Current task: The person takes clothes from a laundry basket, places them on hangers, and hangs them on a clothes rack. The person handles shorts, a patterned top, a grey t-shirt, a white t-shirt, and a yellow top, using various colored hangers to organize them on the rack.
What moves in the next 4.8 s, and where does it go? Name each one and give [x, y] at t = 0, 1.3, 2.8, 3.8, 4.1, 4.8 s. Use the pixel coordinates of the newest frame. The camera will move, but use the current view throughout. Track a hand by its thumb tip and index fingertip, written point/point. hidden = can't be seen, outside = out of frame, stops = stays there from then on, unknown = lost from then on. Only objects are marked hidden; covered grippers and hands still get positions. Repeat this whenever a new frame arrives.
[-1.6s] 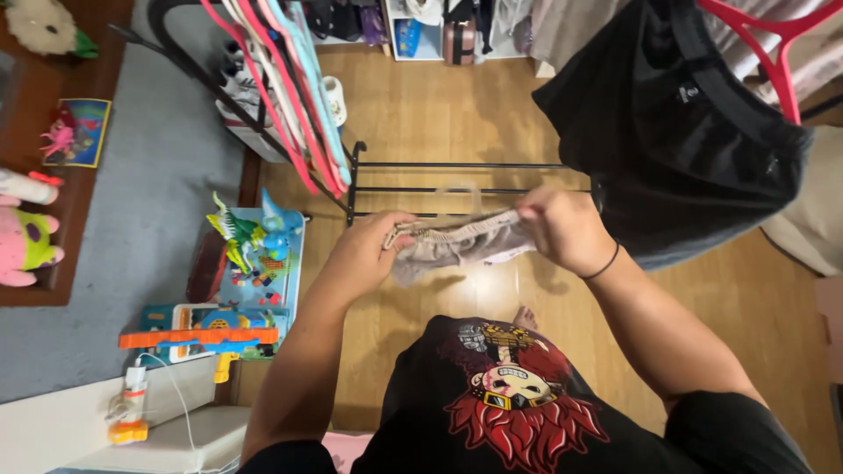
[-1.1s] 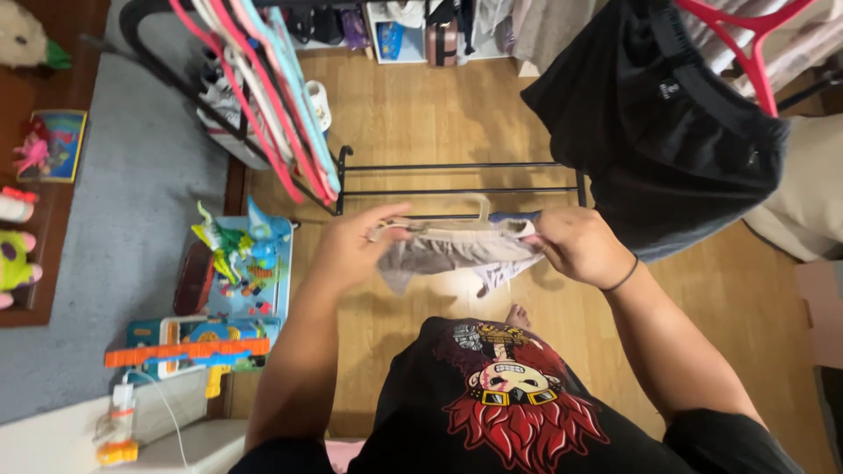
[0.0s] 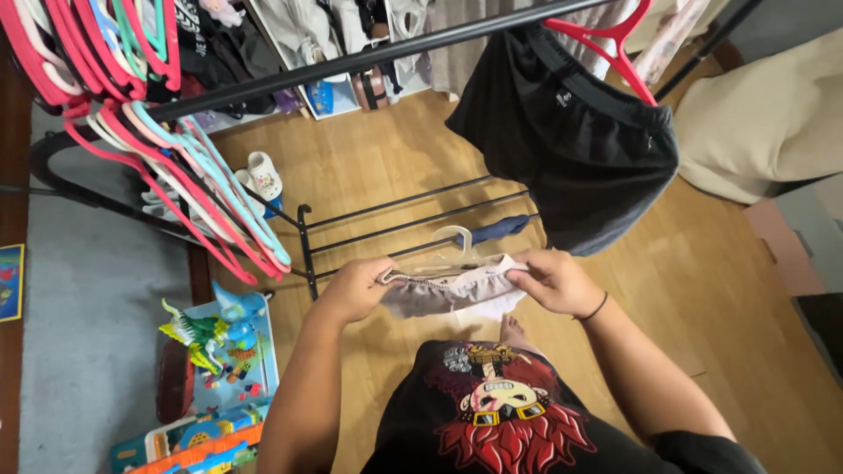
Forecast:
pale pink patterned top: [454, 292] outside [544, 52] stops
left hand: [402, 280]/[401, 278] [412, 328]/[400, 322] [409, 352]/[400, 342] [503, 340]/[497, 325] [548, 353]/[546, 338] outside
right hand: [508, 274]/[510, 268] outside [591, 225]/[597, 210] outside outside outside

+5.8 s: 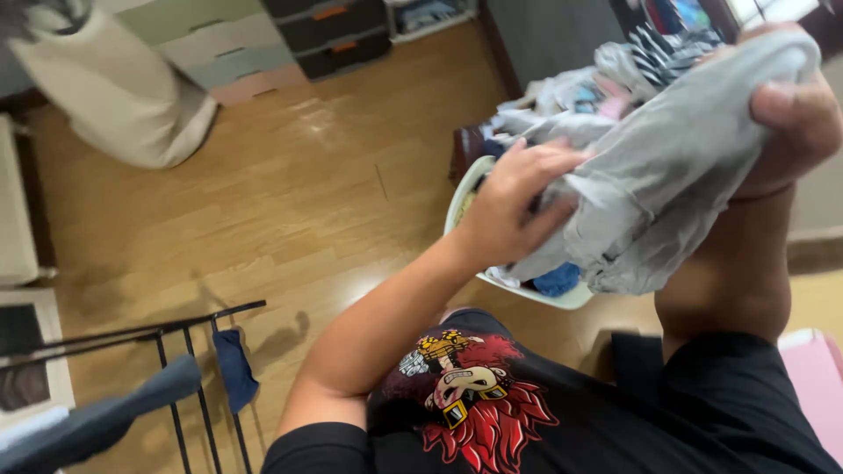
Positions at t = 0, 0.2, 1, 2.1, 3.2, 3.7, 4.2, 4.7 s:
grey t-shirt with navy trim: [659, 178] [510, 164] [225, 314] [231, 317] outside outside outside outside
left hand: [567, 196]/[575, 155] [424, 153]/[431, 150] [205, 392]/[182, 393] [296, 323]/[246, 333] outside outside outside outside
right hand: [767, 98]/[750, 64] [557, 34]/outside [165, 103]/[137, 116] [133, 296]/[90, 268] outside outside outside outside

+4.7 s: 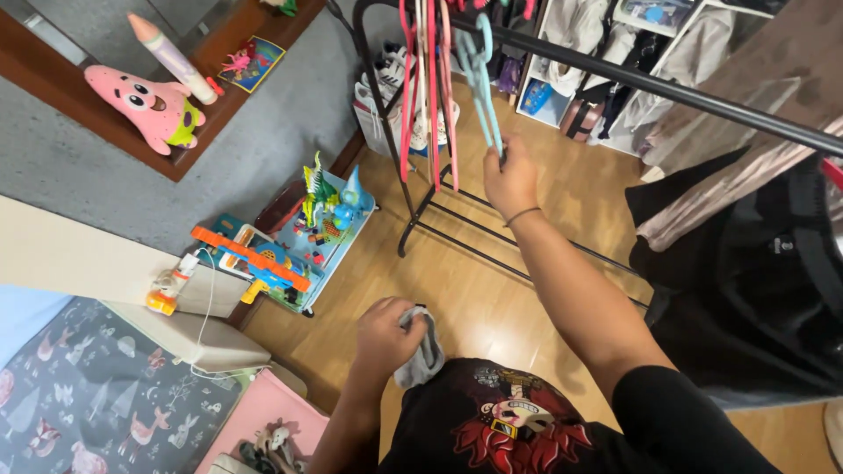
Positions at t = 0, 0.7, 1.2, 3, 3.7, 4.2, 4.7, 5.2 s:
grey t-shirt with navy trim: [421, 349] [437, 326] [432, 300] [469, 377] [479, 341] [510, 312] [485, 333] [476, 322]
light blue hanger: [481, 86] [559, 254] [484, 248] [547, 390] [560, 281] [726, 288] [648, 288] [532, 296]
left hand: [419, 315]/[413, 316] [451, 312]/[443, 302] [429, 284]/[428, 273] [431, 384]/[430, 378] [430, 304]/[427, 301] [496, 293]/[491, 298] [502, 290]/[472, 296] [468, 251]/[451, 267]
right hand: [492, 151]/[497, 139] [542, 287]/[537, 286] [468, 284]/[488, 262] [549, 403]/[556, 402] [565, 328]/[565, 319] [688, 333]/[627, 316] [614, 334]/[540, 300] [528, 331]/[530, 313]

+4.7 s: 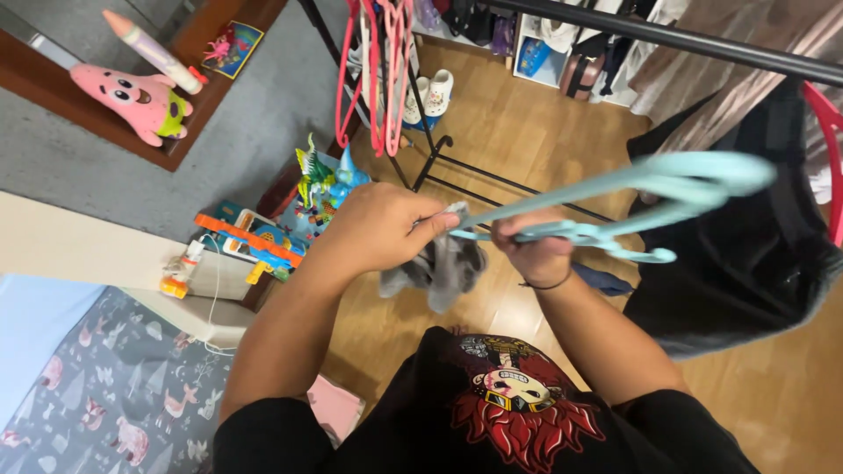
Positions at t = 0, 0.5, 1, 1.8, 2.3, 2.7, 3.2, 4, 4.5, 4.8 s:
grey t-shirt with navy trim: [441, 263] [441, 261] [487, 269] [509, 282] [536, 259] [517, 259] [520, 260] [540, 254] stops
light blue hanger: [613, 211] [503, 238] [501, 240] [516, 245] [510, 223] [506, 221] [532, 211] [542, 204] [543, 210] [571, 206]
left hand: [451, 219]/[426, 231] [412, 185]/[401, 205] [445, 240]/[446, 225] [483, 251]/[468, 248] [463, 234]/[456, 232] [462, 232]/[457, 217] [424, 211]/[433, 201] [470, 203]/[469, 195] [470, 202]/[467, 191] [455, 199]/[448, 186]
right hand: [569, 251]/[501, 233] [500, 268]/[502, 252] [507, 262]/[530, 255] [557, 259]/[558, 208] [639, 221]/[637, 216] [601, 234]/[606, 229] [630, 236]/[633, 233] [649, 234]/[643, 224] [635, 253]/[636, 253] [656, 259]/[658, 262]

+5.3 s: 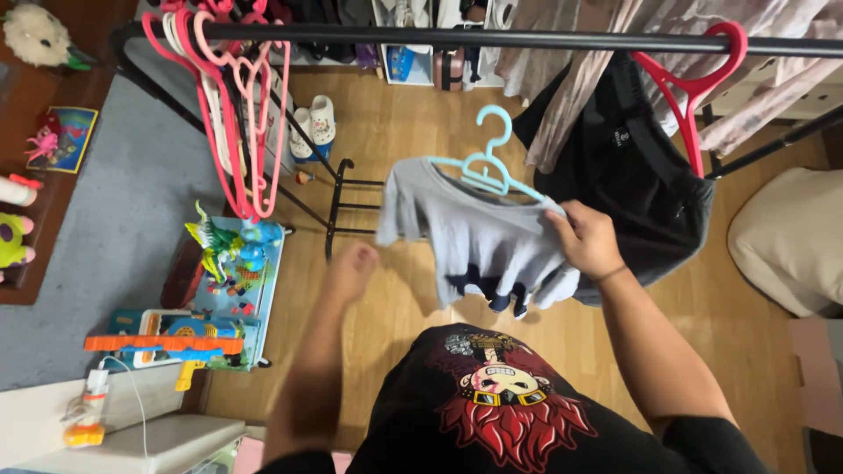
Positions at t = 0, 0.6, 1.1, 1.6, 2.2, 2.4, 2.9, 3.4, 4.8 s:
grey t-shirt with navy trim: [481, 244] outside outside outside outside outside outside outside [683, 9]
light blue hanger: [485, 172] outside outside hidden hidden hidden hidden hidden hidden
left hand: [373, 257]/[370, 252] [407, 300]/[406, 307] [405, 329]/[407, 336] [403, 326]/[404, 333] [402, 314]/[402, 319] [408, 310]/[405, 316] [398, 337]/[393, 346] [404, 336]/[403, 340] [486, 316]/[481, 312]
right hand: [547, 212]/[551, 212] [583, 4]/[584, 6] outside outside [583, 56]/[612, 39] [586, 32]/[636, 2] outside outside [704, 170]/[720, 172]

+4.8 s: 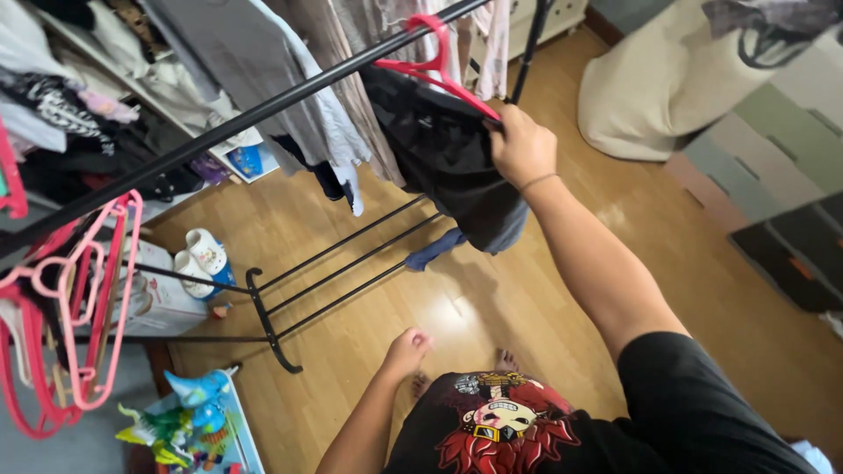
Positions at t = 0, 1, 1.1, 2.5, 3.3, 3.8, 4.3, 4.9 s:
black shorts: [448, 158] [501, 150] [499, 141] [497, 130] stops
red hanger: [437, 71] [508, 59] [499, 55] [495, 44] stops
white t-shirt: hidden hidden hidden hidden outside [738, 466] outside outside
left hand: [431, 339]/[427, 338] [416, 357]/[416, 361] [416, 359]/[416, 363] [415, 360]/[414, 366] [454, 331]/[448, 333] [546, 335]/[542, 334] [668, 406]/[662, 400] outside
right hand: [489, 125]/[500, 119] [569, 100]/[584, 95] [560, 96]/[576, 94] [564, 187]/[587, 168] outside [689, 463]/[696, 465] outside outside

